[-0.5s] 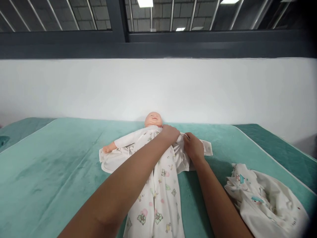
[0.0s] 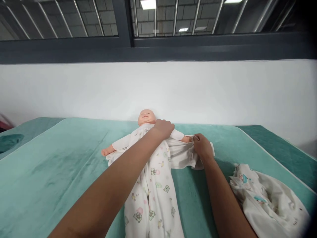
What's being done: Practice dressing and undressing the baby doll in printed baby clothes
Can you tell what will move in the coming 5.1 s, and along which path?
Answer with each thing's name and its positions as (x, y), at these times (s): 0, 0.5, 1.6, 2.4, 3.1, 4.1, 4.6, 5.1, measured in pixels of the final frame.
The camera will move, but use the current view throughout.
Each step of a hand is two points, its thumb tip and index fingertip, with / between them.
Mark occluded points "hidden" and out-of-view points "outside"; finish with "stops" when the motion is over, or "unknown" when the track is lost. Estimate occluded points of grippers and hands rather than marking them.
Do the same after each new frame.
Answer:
printed white baby pants: (151, 182) (151, 182) (131, 209) (137, 231) outside outside hidden hidden
baby doll: (145, 135) (145, 137) (153, 142) stops
left hand: (166, 133)/(170, 131) (164, 134)/(168, 133) (150, 143)/(145, 140) (134, 167)/(130, 162) (128, 186)/(125, 188) (125, 231)/(115, 231) outside outside
right hand: (195, 137)/(193, 137) (196, 145)/(191, 143) (149, 139)/(152, 133) (168, 164)/(174, 163) (171, 189)/(173, 189) outside/(169, 232) outside/(172, 235) outside

